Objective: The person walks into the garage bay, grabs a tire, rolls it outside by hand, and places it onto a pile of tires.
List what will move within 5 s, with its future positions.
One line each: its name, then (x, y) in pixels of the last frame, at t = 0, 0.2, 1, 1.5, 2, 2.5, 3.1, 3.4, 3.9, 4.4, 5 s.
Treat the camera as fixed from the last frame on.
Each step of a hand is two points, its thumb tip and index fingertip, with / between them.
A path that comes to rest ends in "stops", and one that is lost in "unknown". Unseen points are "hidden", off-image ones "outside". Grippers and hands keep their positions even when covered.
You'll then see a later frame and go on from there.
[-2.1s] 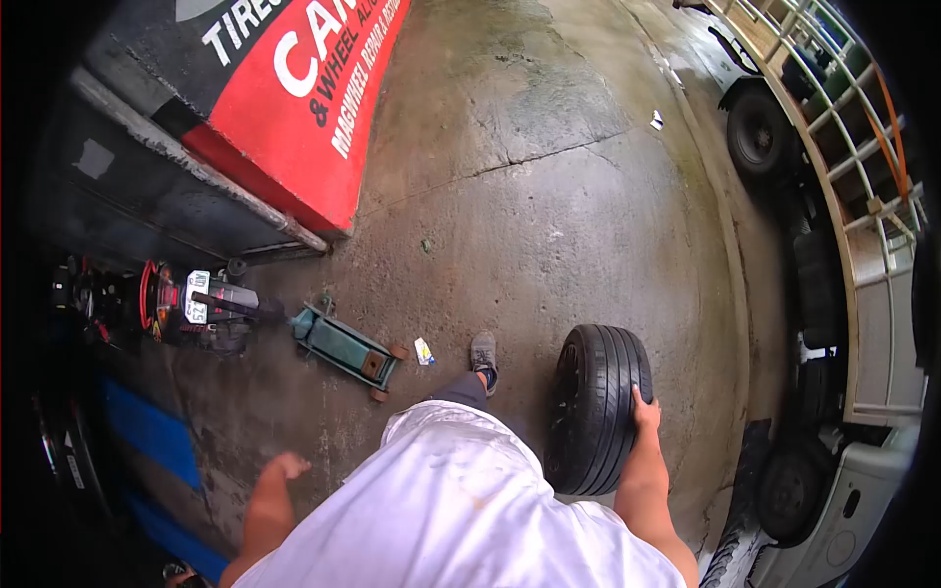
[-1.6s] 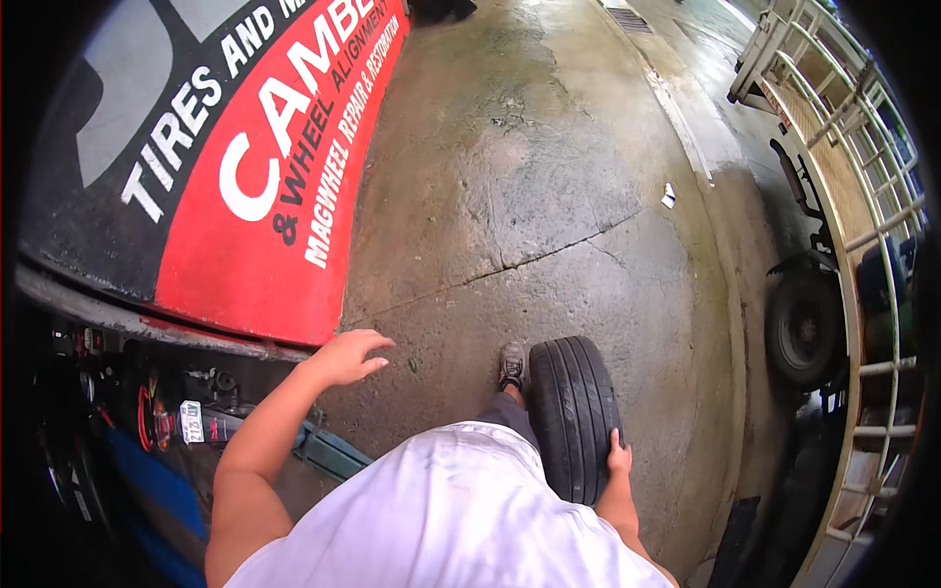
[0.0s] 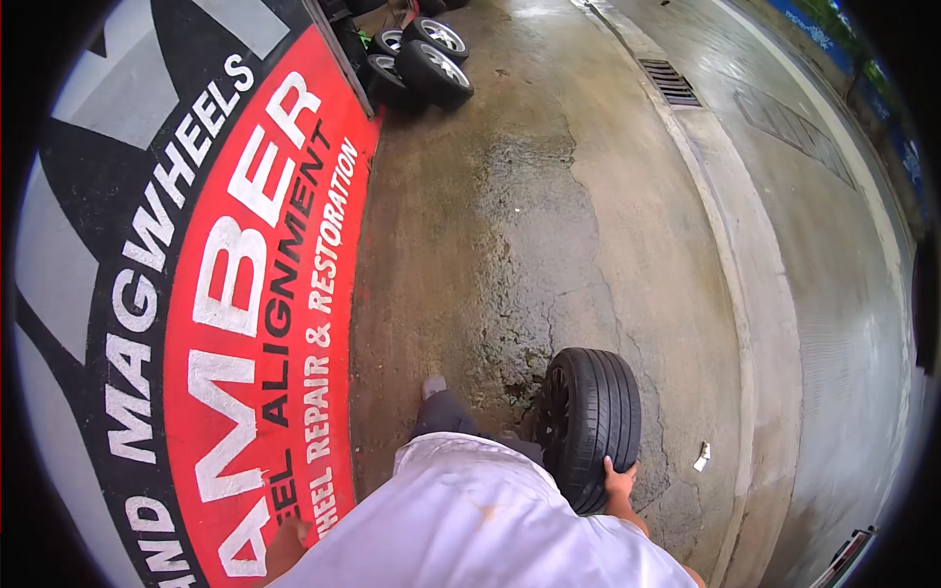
black tire on black-and-silver multi-spoke rim: (590, 429) (579, 343) (570, 113) (559, 59) (543, 23) (528, 6) outside outside outside outside outside
left hand: (310, 535)/(304, 528) (320, 466)/(315, 469) (441, 98)/(438, 102) (433, 62)/(428, 68) outside (452, 21)/(450, 25) outside outside outside outside outside
right hand: (607, 460)/(641, 461) (605, 330)/(632, 348) (584, 111)/(610, 116) (576, 66)/(594, 77) (556, 28)/(569, 34) (539, 10)/(553, 13) outside outside outside outside outside

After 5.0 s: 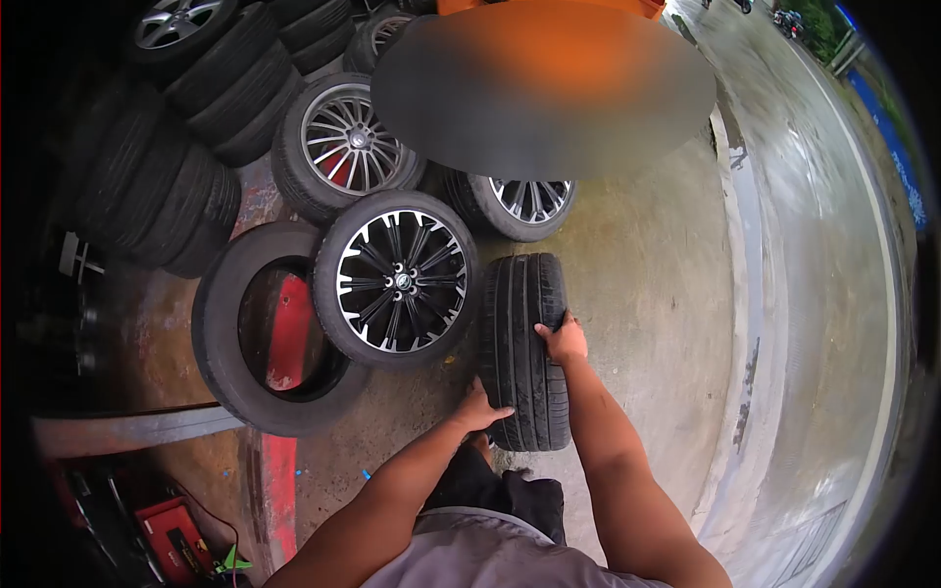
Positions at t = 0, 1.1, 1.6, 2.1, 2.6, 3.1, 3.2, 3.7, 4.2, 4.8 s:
black tire on black-and-silver multi-spoke rim: (525, 351) (614, 316) (648, 283) (649, 233) (621, 194) (615, 178) (611, 172) (603, 181) hidden hidden
left hand: (511, 412)/(477, 376) (571, 313)/(563, 277) (581, 319)/(554, 308) (614, 216)/(589, 216) (446, 371)/(429, 378) (540, 382)/(527, 389) (577, 417)/(561, 426) (651, 454)/(647, 458) (690, 496)/(689, 492) (643, 560)/(644, 552)
right hand: (539, 327)/(574, 312) (658, 348)/(654, 372) (678, 296)/(689, 305) (648, 266)/(671, 266) (625, 229)/(658, 226) (608, 169)/(639, 183) (600, 165)/(621, 175) (592, 272)/(585, 268) (540, 407)/(542, 399) (521, 481)/(510, 477)

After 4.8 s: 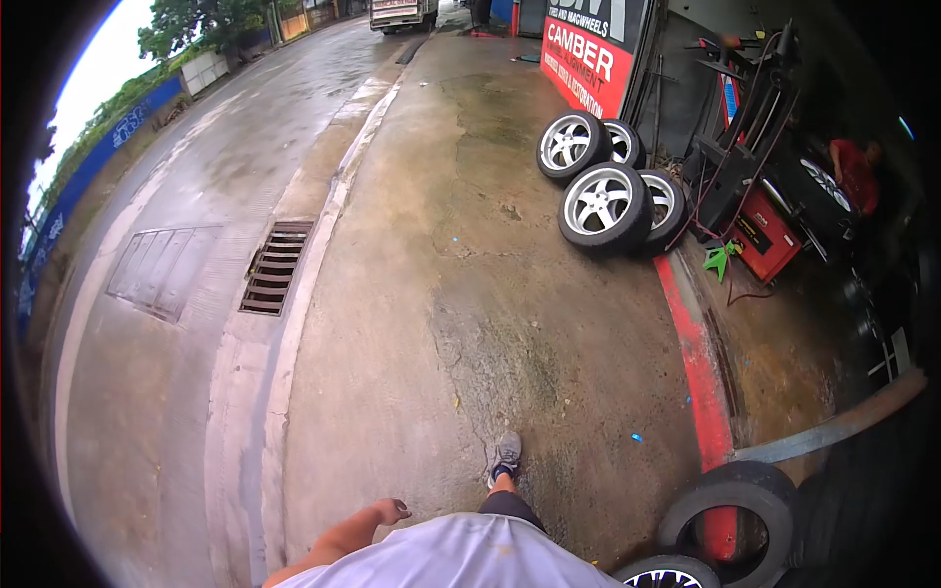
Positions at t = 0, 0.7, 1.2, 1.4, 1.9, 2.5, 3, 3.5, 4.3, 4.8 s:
left hand: (412, 515)/(405, 509) (418, 350)/(409, 365) (420, 189)/(415, 199) (452, 162)/(446, 169) (453, 134)/(450, 142) (434, 85)/(431, 90) (433, 78)/(431, 82) (417, 72)/(414, 76) (433, 49)/(433, 52) (428, 45)/(428, 45)
right hand: (566, 570)/(574, 569) (514, 230)/(518, 229) (556, 243)/(563, 251) (548, 206)/(551, 216) (503, 108)/(506, 112) (513, 113)/(518, 116) (482, 71)/(485, 73) (462, 64)/(465, 67) (452, 40)/(454, 43) (471, 53)/(472, 55)

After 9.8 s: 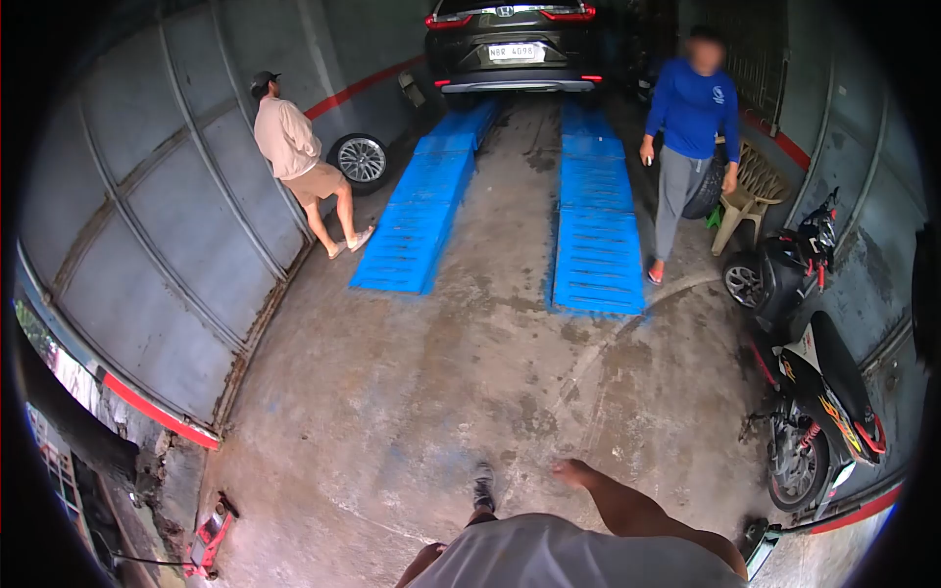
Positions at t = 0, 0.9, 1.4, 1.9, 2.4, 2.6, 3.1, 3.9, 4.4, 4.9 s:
left hand: (449, 554)/(450, 547) (547, 288)/(546, 290) (540, 284)/(534, 290) (617, 170)/(613, 173) (659, 176)/(656, 181) (645, 169)/(641, 174) (640, 140)/(637, 144) (629, 117)/(627, 121) (625, 91)/(624, 93) (625, 87)/(624, 90)
right hand: (552, 477)/(555, 476) (637, 427)/(633, 424) (625, 244)/(625, 249) (692, 269)/(691, 273) (719, 223)/(719, 229) (721, 178)/(720, 180) (687, 163)/(686, 165) (658, 101)/(657, 102) (664, 116)/(664, 117) (636, 79)/(635, 80)

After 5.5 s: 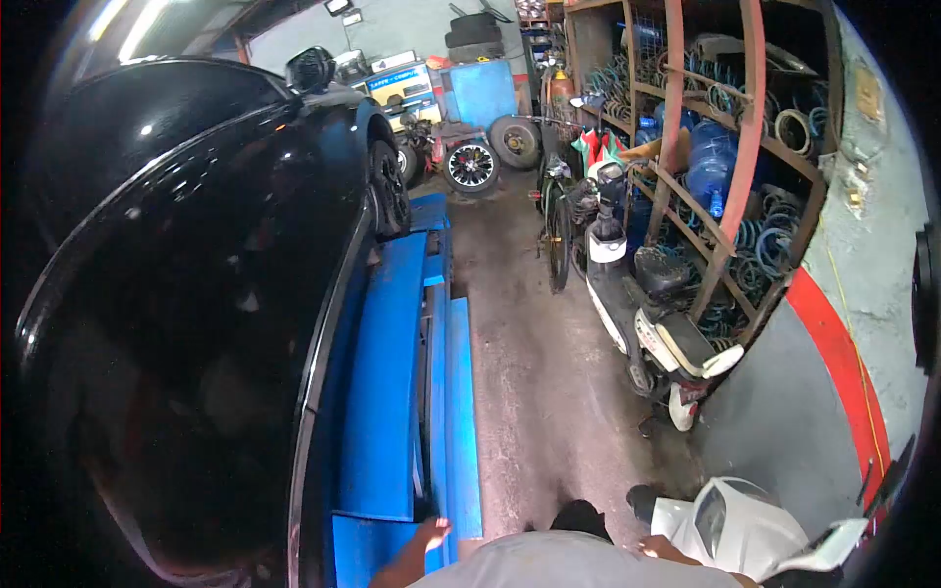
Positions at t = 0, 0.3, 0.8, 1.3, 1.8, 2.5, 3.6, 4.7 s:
left hand: (453, 529)/(447, 530) (473, 383)/(470, 384) (449, 374)/(447, 383) (450, 221)/(449, 224) (455, 219)/(455, 220) (455, 152)/(454, 156) (458, 145)/(457, 148) (480, 135)/(479, 144)
right hand: (636, 551)/(635, 548) (630, 478)/(629, 479) (546, 262)/(545, 264) (542, 247)/(541, 252) (517, 190)/(515, 192) (514, 168)/(514, 172) (474, 129)/(476, 131) (461, 137)/(458, 139)

